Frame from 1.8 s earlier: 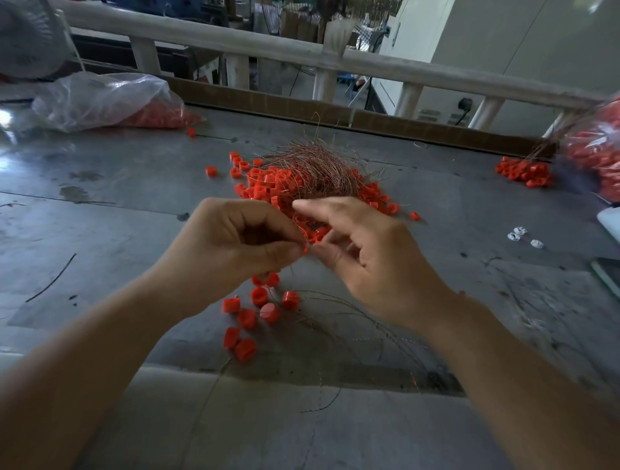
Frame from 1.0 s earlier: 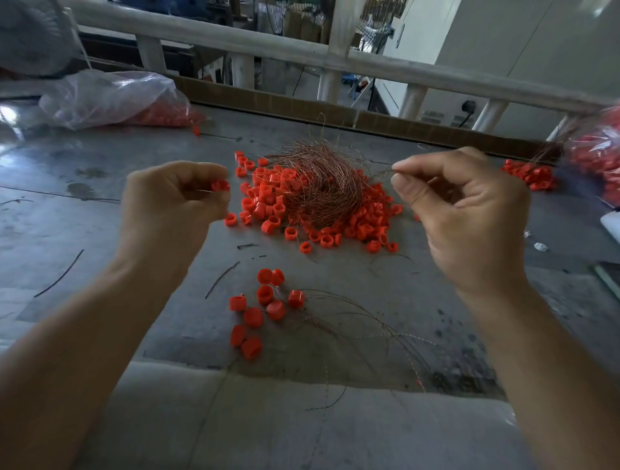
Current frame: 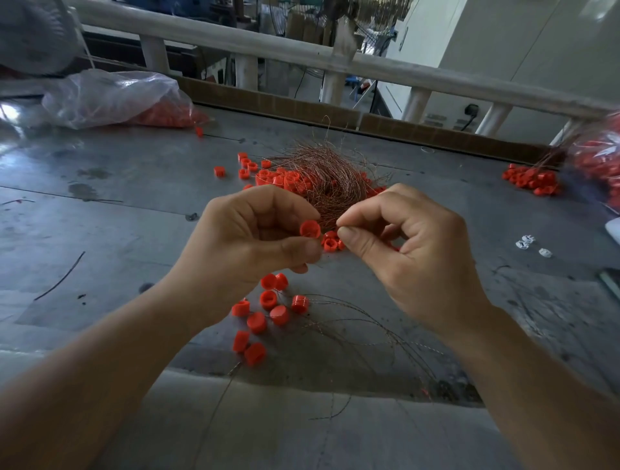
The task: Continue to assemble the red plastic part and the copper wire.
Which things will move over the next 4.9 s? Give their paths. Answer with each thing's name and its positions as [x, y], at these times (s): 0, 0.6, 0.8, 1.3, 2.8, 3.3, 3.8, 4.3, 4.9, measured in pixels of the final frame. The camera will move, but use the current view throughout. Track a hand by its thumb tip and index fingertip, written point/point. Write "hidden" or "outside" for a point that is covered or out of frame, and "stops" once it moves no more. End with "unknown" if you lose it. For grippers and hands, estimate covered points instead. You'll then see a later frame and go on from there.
red plastic cap: [310, 230] [310, 225] [312, 229] [319, 218] [314, 230] [314, 230] [318, 245] [318, 252] [313, 243]
thin copper wire: [331, 230] [335, 221] [328, 230] [336, 225] [343, 269] [336, 268] [338, 283] [339, 290] [338, 283]
small red plastic insert: hidden hidden hidden hidden hidden [385, 237] [351, 229] [336, 251] [334, 235]
left hand: [323, 259]/[324, 224] [313, 253]/[328, 213] [320, 257]/[325, 217] [303, 239]/[328, 196] [306, 252]/[329, 227] [303, 248]/[328, 228] [310, 261]/[331, 245] [314, 266]/[330, 245] [310, 257]/[328, 236]
right hand: [337, 226]/[334, 220] [341, 217]/[341, 218] [329, 227]/[328, 225] [337, 223]/[334, 222] [391, 221]/[393, 225] [379, 232]/[371, 228] [346, 229]/[339, 223] [332, 244]/[325, 240] [328, 239]/[321, 224]

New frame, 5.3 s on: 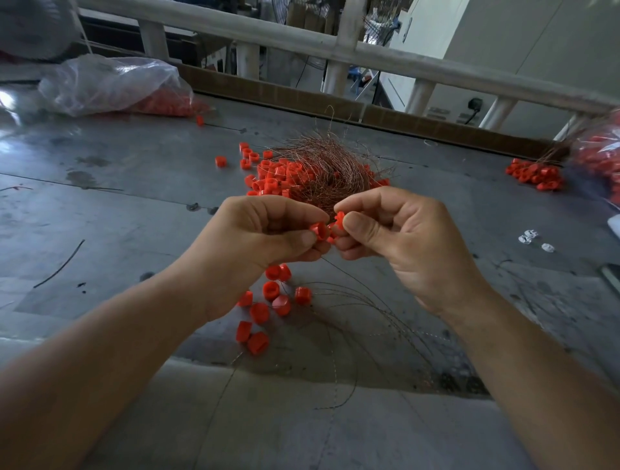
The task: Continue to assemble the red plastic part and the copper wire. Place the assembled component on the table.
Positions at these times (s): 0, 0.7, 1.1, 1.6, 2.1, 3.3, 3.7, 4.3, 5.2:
red plastic cap: [320, 232] [318, 234] [318, 237] [315, 235] [323, 248] [306, 233] [300, 243] [273, 289] [280, 301]
thin copper wire: [344, 272] [342, 275] [342, 279] [338, 279] [339, 293] [325, 239] [333, 246] [304, 293] [349, 303]
small red plastic insert: [339, 221] [326, 233] [324, 236] [321, 235] hidden hidden hidden hidden hidden
left hand: [315, 246]/[336, 223] [318, 245]/[331, 222] [318, 249]/[331, 226] [311, 248]/[333, 228] [318, 259]/[334, 223] [315, 227]/[318, 188] [303, 239]/[312, 201] [260, 217]/[273, 195] [276, 220]/[283, 209]
right hand: [344, 224]/[332, 213] [317, 240]/[316, 211] [316, 242]/[315, 219] [314, 242]/[314, 218] [308, 248]/[296, 241] [318, 246]/[312, 228] [329, 248]/[326, 248] [297, 290]/[291, 289] [348, 232]/[349, 236]

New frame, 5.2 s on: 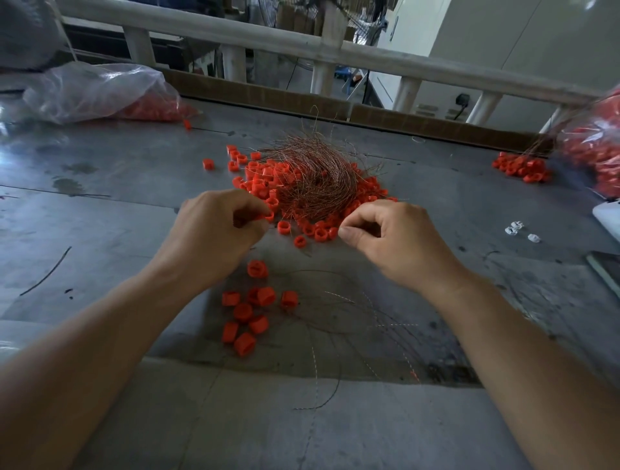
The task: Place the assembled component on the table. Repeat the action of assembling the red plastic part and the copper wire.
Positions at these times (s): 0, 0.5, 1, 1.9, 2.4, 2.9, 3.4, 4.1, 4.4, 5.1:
red plastic cap: [268, 215] [272, 221] [271, 222] [282, 205] [297, 218] [301, 221] [304, 225] [308, 227] [309, 227] [305, 224]
thin copper wire: hidden hidden hidden [353, 177] [326, 209] [319, 218] [318, 224] [321, 229] stops
left hand: [264, 218]/[271, 207] [276, 225]/[281, 213] [277, 226]/[284, 214] [278, 226]/[295, 197] [298, 244]/[317, 205] [306, 248]/[315, 217] [305, 250]/[324, 218] [295, 245]/[324, 213] [294, 247]/[326, 216] [292, 244]/[318, 216]
right hand: [335, 227]/[337, 231] [317, 241]/[318, 190] [326, 219]/[323, 191] [360, 178]/[359, 152] [330, 208]/[329, 207] [320, 215]/[320, 194] [302, 237]/[322, 215] [304, 238]/[324, 216] [304, 241]/[325, 217] [313, 238]/[327, 215]

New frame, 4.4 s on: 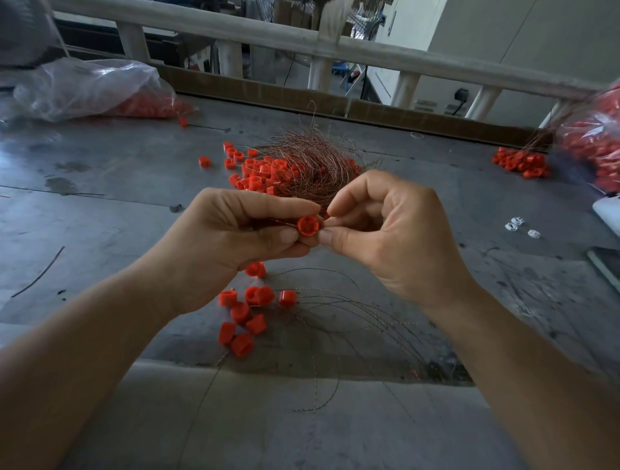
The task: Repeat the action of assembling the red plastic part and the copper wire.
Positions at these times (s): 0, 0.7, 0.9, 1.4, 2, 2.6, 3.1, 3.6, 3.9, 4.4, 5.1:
red plastic cap: [308, 226] [304, 222] [305, 228] [308, 223] [305, 227] [312, 250] [302, 240] [301, 234] [298, 228] stops
thin copper wire: [322, 229] [320, 232] [321, 236] [322, 234] [344, 256] [344, 278] [338, 267] [330, 263] [327, 261] [320, 260] [315, 262]
small red plastic insert: hidden hidden hidden hidden [354, 238] [338, 245] [356, 217] [314, 212] [296, 216] [285, 220] [275, 223]
left hand: [293, 246]/[325, 214] [290, 243]/[317, 214] [289, 248]/[318, 222] [297, 244]/[323, 220] [292, 245]/[321, 226] [302, 260]/[327, 247] [293, 255]/[318, 235] [293, 247]/[312, 225] [295, 242]/[317, 224] [291, 240]/[308, 223] [294, 241]/[308, 216]
right hand: [303, 240]/[324, 215] [312, 237]/[326, 213] [309, 245]/[324, 221] [313, 243]/[326, 227] [373, 212]/[376, 215] [337, 235]/[339, 230] [343, 231]/[362, 220] [314, 230]/[314, 209] [300, 234]/[300, 212] [297, 233]/[292, 205] [295, 238]/[295, 210]

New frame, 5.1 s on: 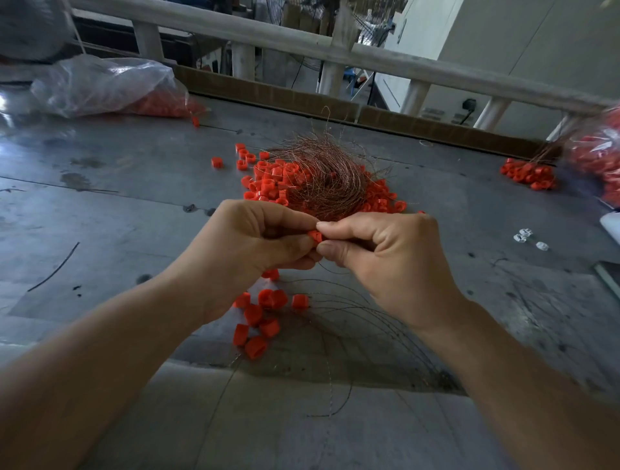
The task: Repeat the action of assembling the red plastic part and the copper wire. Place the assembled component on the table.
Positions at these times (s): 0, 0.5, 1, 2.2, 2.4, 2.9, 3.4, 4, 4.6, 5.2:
red plastic cap: [315, 237] [317, 240] [325, 239] [338, 246] [322, 235] [287, 209] [276, 291] stops
thin copper wire: [335, 271] [337, 273] [342, 283] hidden hidden [332, 228] [325, 290] [355, 289] stops
small red plastic insert: [320, 237] [322, 239] [334, 238] hidden hidden hidden hidden hidden hidden hidden
red plastic cap: hidden hidden hidden hidden hidden hidden [260, 225] [285, 215] [310, 242] [311, 229]
left hand: [315, 249]/[328, 225] [318, 253]/[331, 231] [316, 252]/[339, 239] [351, 269]/[345, 184] [351, 247]/[342, 192] [283, 204]/[302, 168] [241, 203]/[256, 188] [283, 222]/[303, 211] [313, 245]/[335, 233] [311, 250]/[329, 226]
right hand: [314, 245]/[314, 217] [316, 249]/[317, 227] [315, 245]/[319, 230] [320, 251]/[312, 244] [304, 255]/[303, 227] [333, 228]/[326, 228] [316, 291]/[312, 292] [337, 242]/[338, 243] [340, 222]/[339, 204] [375, 192]/[362, 183]

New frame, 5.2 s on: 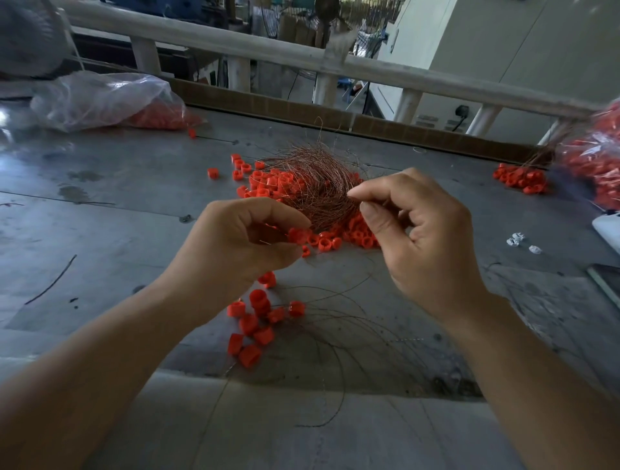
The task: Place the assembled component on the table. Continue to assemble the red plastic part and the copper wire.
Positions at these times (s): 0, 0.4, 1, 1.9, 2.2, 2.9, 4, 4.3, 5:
red plastic cap: [299, 235] [303, 236] [299, 227] [301, 235] [301, 234] [303, 234] [309, 228] [308, 224] [313, 236]
thin copper wire: [349, 199] [324, 229] [326, 226] [320, 234] [320, 235] [321, 234] [330, 231] [333, 231] [351, 275]
left hand: [301, 255]/[316, 232] [316, 262]/[322, 228] [303, 248]/[320, 217] [306, 263]/[322, 228] [306, 261]/[321, 223] [310, 261]/[319, 227] [305, 251]/[323, 213] [295, 253]/[320, 220] [303, 259]/[327, 234]
right hand: [361, 198]/[348, 190] [329, 229]/[324, 223] [334, 228]/[323, 221] [321, 236]/[324, 241] [321, 239]/[323, 245] [320, 238]/[323, 247] [329, 231]/[331, 241] [331, 232]/[338, 219] [382, 223]/[379, 225]

